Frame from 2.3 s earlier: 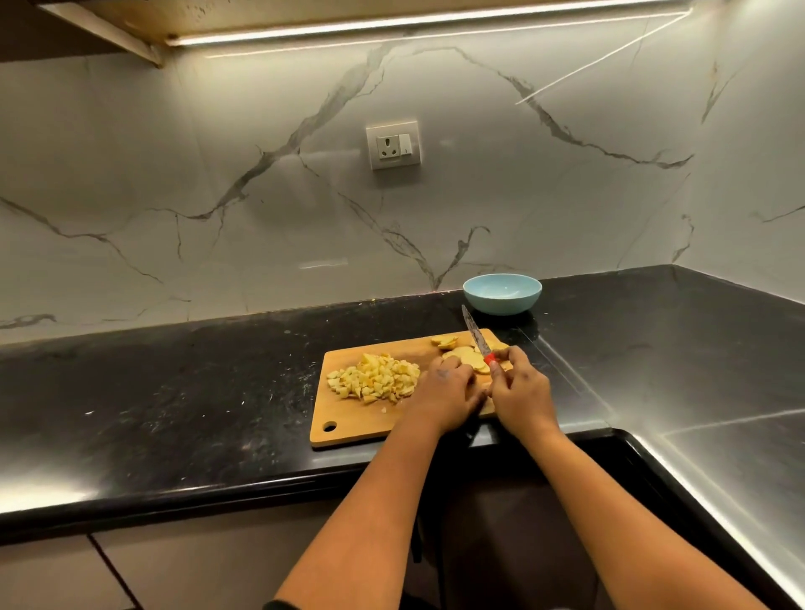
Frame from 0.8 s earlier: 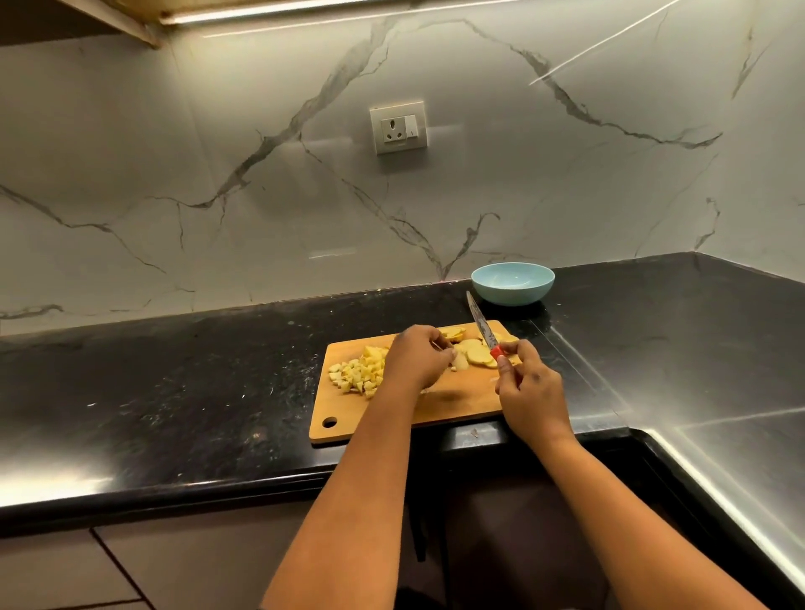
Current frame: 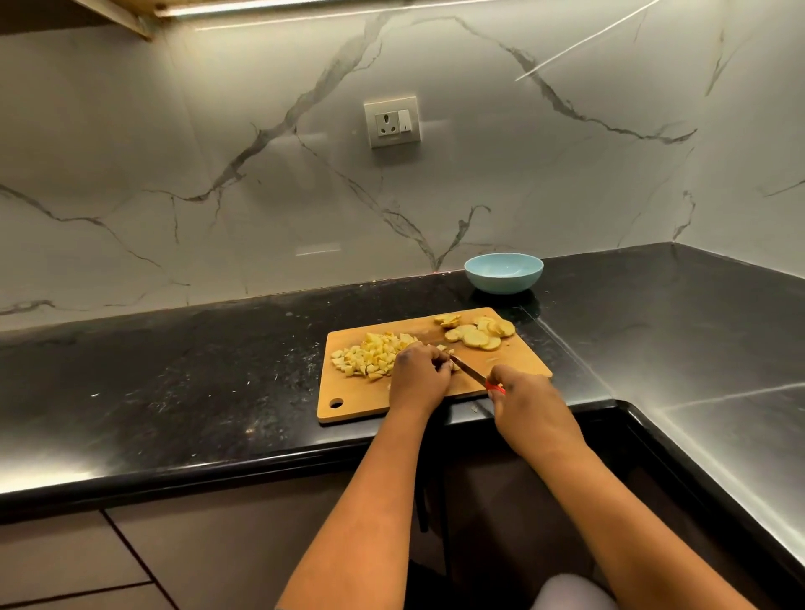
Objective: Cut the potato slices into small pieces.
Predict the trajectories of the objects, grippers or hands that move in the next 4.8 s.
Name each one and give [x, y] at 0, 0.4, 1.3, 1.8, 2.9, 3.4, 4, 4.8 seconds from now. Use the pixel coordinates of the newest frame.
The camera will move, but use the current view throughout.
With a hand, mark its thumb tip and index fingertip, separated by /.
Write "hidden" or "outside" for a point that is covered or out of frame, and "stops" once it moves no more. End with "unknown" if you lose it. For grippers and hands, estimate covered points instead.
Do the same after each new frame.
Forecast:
small knife with red handle: [479, 379] [479, 378] [478, 376] [488, 369] [483, 372] [489, 374] [467, 374] [491, 344]
small potato slice: [448, 362] [454, 364] [449, 362] [455, 361] [453, 362] [456, 365] [452, 364] [464, 366]
left hand: [447, 357]/[444, 353] [447, 358]/[445, 353] [443, 357]/[441, 355] [452, 357]/[448, 349] [447, 363]/[448, 358] [448, 362]/[449, 359] [444, 362]/[438, 352] [487, 364]/[449, 329]
right hand: [495, 386]/[489, 384] [504, 393]/[487, 382] [495, 384]/[490, 379] [501, 376]/[498, 372] [497, 377]/[491, 375] [514, 383]/[501, 363] [492, 384]/[476, 382] [509, 338]/[504, 345]

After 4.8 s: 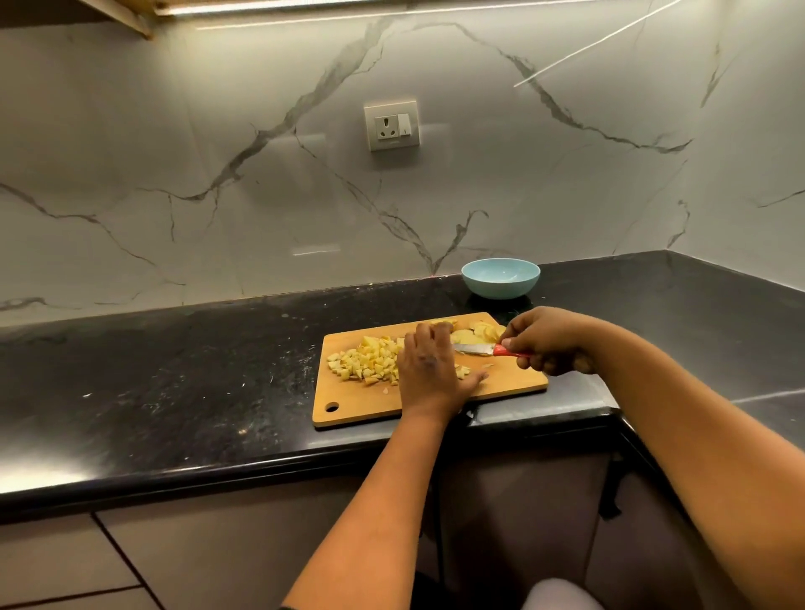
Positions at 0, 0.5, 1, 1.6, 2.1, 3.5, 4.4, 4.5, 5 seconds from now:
small knife with red handle: [488, 350] [502, 328] [490, 328] [504, 326] [497, 331] [482, 363] [494, 369] [500, 372] [473, 364]
round potato slice: hidden hidden hidden [472, 337] [464, 367] [460, 363] stops
left hand: [484, 370]/[446, 334] [465, 352]/[455, 339] [419, 333]/[417, 331] [480, 339]/[470, 319] [484, 367]/[470, 353] [461, 358]/[451, 356] [448, 362]/[450, 355] [449, 363]/[450, 356] [440, 368]/[440, 341]
right hand: [506, 344]/[501, 351] [524, 335]/[514, 338] [502, 336]/[498, 337] [510, 329]/[505, 332] [502, 334]/[501, 338] [496, 371]/[484, 364] [512, 375]/[497, 356] [520, 369]/[507, 353] [495, 379]/[476, 368]

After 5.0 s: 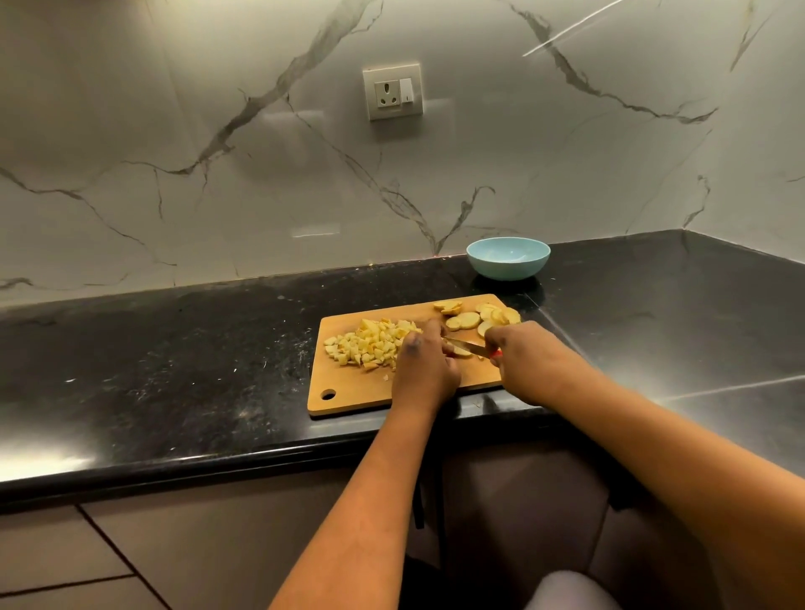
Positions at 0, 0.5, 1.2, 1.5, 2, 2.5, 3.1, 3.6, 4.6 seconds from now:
small knife with red handle: [481, 350] [511, 338] [522, 326] [510, 334] [497, 335] [502, 360] [474, 353] [486, 342] [474, 353]
left hand: [444, 353]/[445, 324] [451, 348]/[448, 336] [465, 338]/[469, 328] [466, 343]/[456, 323] [460, 338]/[455, 332] [459, 340]/[451, 335] [449, 345]/[451, 343] [446, 345]/[449, 340] [441, 343]/[440, 337]
right hand: [505, 366]/[483, 354] [523, 338]/[513, 326] [538, 330]/[528, 317] [523, 336]/[512, 321] [517, 355]/[503, 331] [527, 375]/[504, 340] [494, 380]/[478, 358] [506, 362]/[489, 338] [493, 365]/[479, 348]

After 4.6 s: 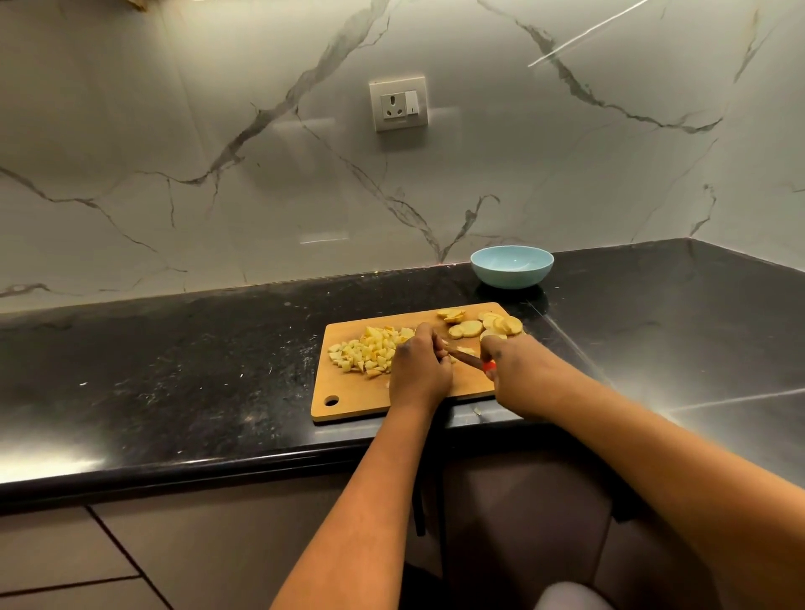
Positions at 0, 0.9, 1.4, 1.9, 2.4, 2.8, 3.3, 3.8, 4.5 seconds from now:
small knife with red handle: [475, 362] [497, 353] [512, 347] [516, 331] [517, 324] [507, 331] [485, 359] [500, 366] [524, 317]
left hand: [443, 352]/[443, 345] [469, 349]/[463, 332] [484, 358]/[477, 327] [431, 333]/[429, 331] [513, 374]/[519, 360] [472, 353]/[468, 344] [447, 344]/[446, 329] [446, 346]/[443, 332] [427, 328]/[430, 322]
right hand: [494, 374]/[480, 357] [503, 357]/[501, 354] [522, 348]/[520, 345] [523, 333]/[522, 330] [528, 328]/[526, 323] [515, 335]/[513, 328] [508, 377]/[490, 359] [523, 374]/[502, 354] [533, 323]/[532, 316]

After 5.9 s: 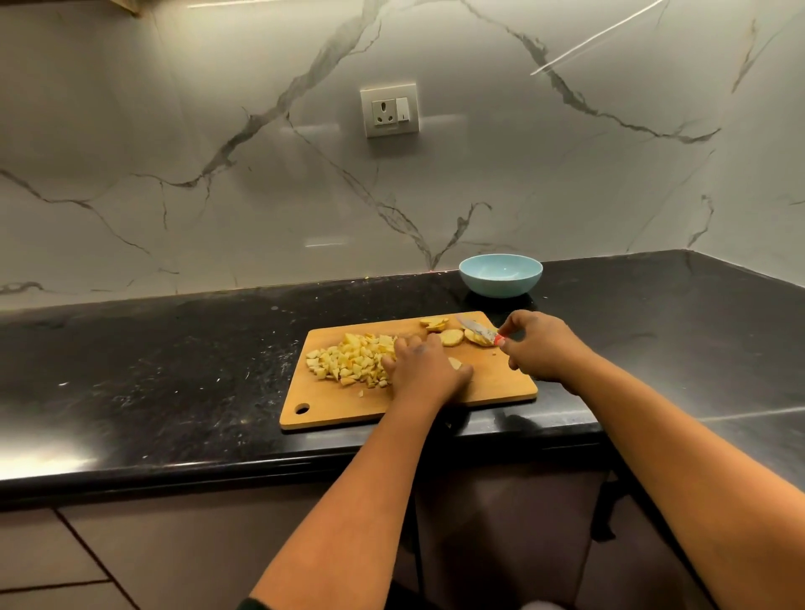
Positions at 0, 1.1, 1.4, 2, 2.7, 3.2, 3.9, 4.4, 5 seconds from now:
small knife with red handle: [491, 335] [479, 377] [470, 354] [486, 381] [451, 376] [507, 337] [503, 338] [504, 330] [497, 340]
large potato slice: [453, 363] [431, 372] [431, 373] [432, 372] [424, 368] [464, 378] hidden hidden [448, 365]
left hand: [468, 362]/[436, 342] [428, 371]/[438, 362] [420, 372]/[431, 359] [419, 374]/[432, 369] [416, 377]/[412, 344] [464, 366]/[460, 351] [462, 359]/[445, 351] [448, 356]/[433, 349] [446, 367]/[453, 358]
right hand: [496, 338]/[497, 332] [498, 377]/[485, 360] [480, 360]/[470, 345] [504, 387]/[488, 368] [482, 399]/[458, 374] [518, 342]/[513, 334] [511, 343]/[510, 334] [513, 335]/[510, 326] [502, 345]/[502, 335]

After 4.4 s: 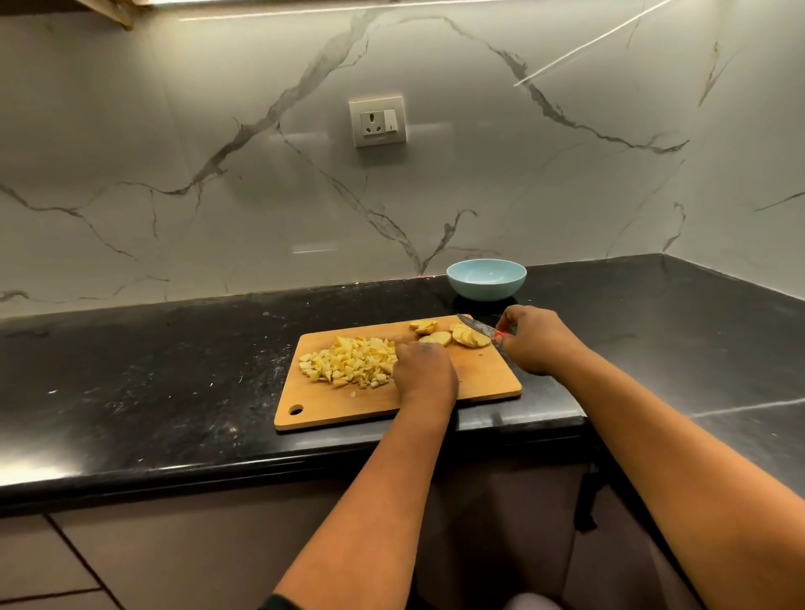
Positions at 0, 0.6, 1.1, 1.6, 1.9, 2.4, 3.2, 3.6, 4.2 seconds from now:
small knife with red handle: [489, 331] [483, 340] [461, 362] [470, 357] [452, 365] [459, 355] [467, 373] [454, 360] [469, 377]
left hand: [437, 357]/[422, 350] [435, 367]/[442, 359] [436, 373]/[442, 372] [434, 375]/[437, 354] [434, 377]/[432, 349] [421, 360]/[418, 355] [432, 361]/[429, 357] [421, 367]/[427, 362] [425, 371]/[427, 373]
right hand: [498, 335]/[495, 326] [488, 345]/[487, 336] [484, 381]/[470, 361] [489, 369]/[473, 345] [474, 384]/[459, 361] [471, 362]/[462, 349] [478, 373]/[472, 354] [473, 377]/[457, 354] [492, 382]/[476, 357]

